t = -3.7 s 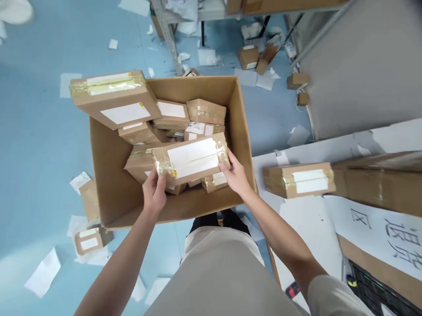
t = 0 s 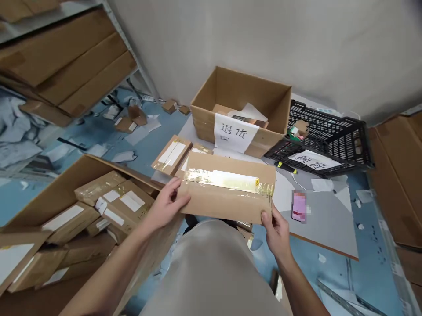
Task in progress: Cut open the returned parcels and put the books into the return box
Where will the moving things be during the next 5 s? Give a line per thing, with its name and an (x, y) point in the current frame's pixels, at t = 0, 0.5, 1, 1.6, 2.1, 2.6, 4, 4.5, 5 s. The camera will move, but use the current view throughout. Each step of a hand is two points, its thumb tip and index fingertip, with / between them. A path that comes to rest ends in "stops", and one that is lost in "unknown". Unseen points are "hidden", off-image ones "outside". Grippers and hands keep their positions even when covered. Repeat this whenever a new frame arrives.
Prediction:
wide taped cardboard parcel: (228, 188) (246, 183) (243, 178) (238, 182) (238, 183) (238, 184) (239, 188) (243, 184) (243, 182)
left hand: (189, 196)/(192, 183) (222, 180)/(225, 173) (220, 186)/(219, 174) (217, 176)/(215, 179) (211, 181)/(211, 178) (215, 195)/(216, 194) (216, 196)/(218, 190) (222, 175)/(221, 178) (215, 182)/(215, 179)
right hand: (263, 214)/(262, 198) (265, 201)/(266, 193) (256, 208)/(264, 195) (263, 195)/(258, 192) (266, 200)/(262, 194) (254, 210)/(256, 202) (255, 212)/(256, 202) (268, 190)/(263, 195) (268, 199)/(264, 194)

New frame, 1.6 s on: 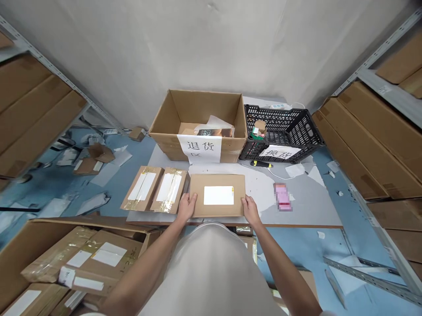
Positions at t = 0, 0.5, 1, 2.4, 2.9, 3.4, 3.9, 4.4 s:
wide taped cardboard parcel: (217, 195) (218, 196) (220, 196) (222, 200) (223, 195) (223, 193) (223, 189) (222, 187)
left hand: (195, 195)/(195, 199) (190, 203)/(192, 198) (199, 215)/(200, 213) (200, 216)/(201, 209) (200, 193)/(201, 196) (195, 202)/(196, 198) (199, 206)/(200, 204) (200, 186)/(197, 195)
right hand: (243, 199)/(240, 198) (248, 204)/(245, 199) (241, 217)/(242, 208) (243, 218)/(242, 207) (248, 193)/(245, 199) (251, 201)/(247, 197) (246, 206)/(244, 203) (247, 186)/(244, 192)

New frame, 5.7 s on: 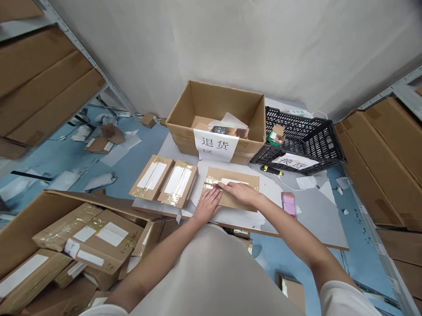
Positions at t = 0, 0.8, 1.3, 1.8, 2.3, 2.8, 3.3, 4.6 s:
red and black utility knife: (221, 187) (267, 193) (277, 205) (272, 208) (272, 210) (276, 218) (275, 211) (253, 219)
left hand: (220, 206)/(223, 194) (220, 204)/(222, 193) (227, 208)/(225, 185) (229, 211)/(225, 179) (230, 206)/(225, 176) (230, 206)/(225, 177) (232, 198)/(221, 175) (226, 167)/(225, 159)
right hand: (232, 192)/(218, 185) (285, 199)/(263, 192) (278, 211)/(277, 199) (273, 211)/(270, 200) (271, 213)/(267, 201) (273, 216)/(266, 205) (277, 217)/(273, 212) (253, 220)/(251, 215)

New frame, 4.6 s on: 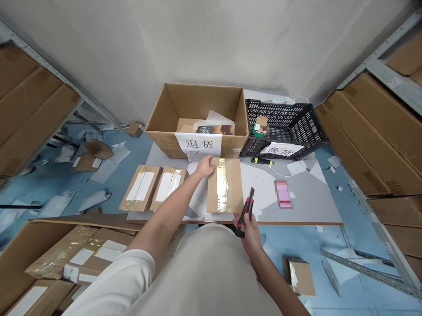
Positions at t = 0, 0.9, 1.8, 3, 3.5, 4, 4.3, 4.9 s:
red and black utility knife: (245, 212) (259, 201) (261, 206) (260, 185) (254, 184) (254, 183) (254, 182) (222, 181)
left hand: (214, 165)/(213, 157) (223, 205)/(219, 178) (226, 204)/(221, 178) (202, 187)/(199, 187) (198, 187)/(198, 186) (201, 206)/(200, 208) (199, 185)/(197, 194) (218, 198)/(220, 190)
right hand: (245, 213)/(244, 208) (260, 203)/(258, 196) (261, 204)/(254, 198) (256, 189)/(256, 188) (252, 187)/(250, 186) unknown

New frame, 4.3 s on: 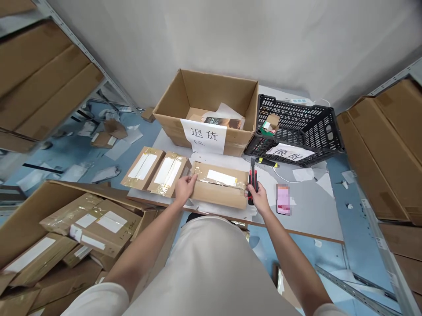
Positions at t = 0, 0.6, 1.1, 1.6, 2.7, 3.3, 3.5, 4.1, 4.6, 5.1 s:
wide taped cardboard parcel: (220, 185) (219, 178) (218, 177) (219, 177) (220, 177) (220, 178) (220, 178) (221, 179) (223, 177) (223, 173)
red and black utility knife: (253, 181) (220, 175) (207, 172) (232, 179) (258, 197) (259, 199) (262, 205) (260, 210) (252, 208) (245, 189)
left hand: (196, 175)/(194, 184) (214, 191)/(216, 184) (215, 192)/(216, 185) (215, 192)/(216, 184) (217, 195)/(213, 169) unknown
right hand: (249, 185)/(250, 184) (226, 182)/(229, 178) (214, 174)/(214, 172) (242, 180)/(240, 181) (258, 195)/(257, 199) (258, 198)/(260, 204) (257, 200)/(260, 206) (257, 207)/(258, 212) (255, 208)/(253, 206) (248, 186)/(246, 185)

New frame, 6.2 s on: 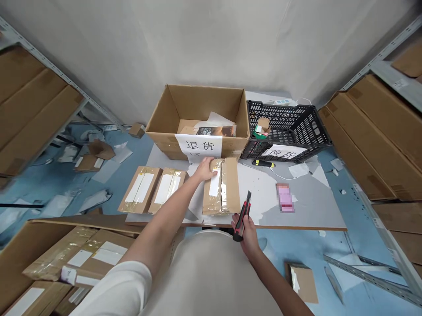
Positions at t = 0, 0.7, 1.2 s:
red and black utility knife: (243, 217) (259, 200) (263, 207)
left hand: (215, 172)/(213, 158) (213, 204)/(213, 182) (222, 212)/(218, 183)
right hand: (246, 215)/(241, 214) (259, 199)/(257, 200) (263, 205)/(263, 210)

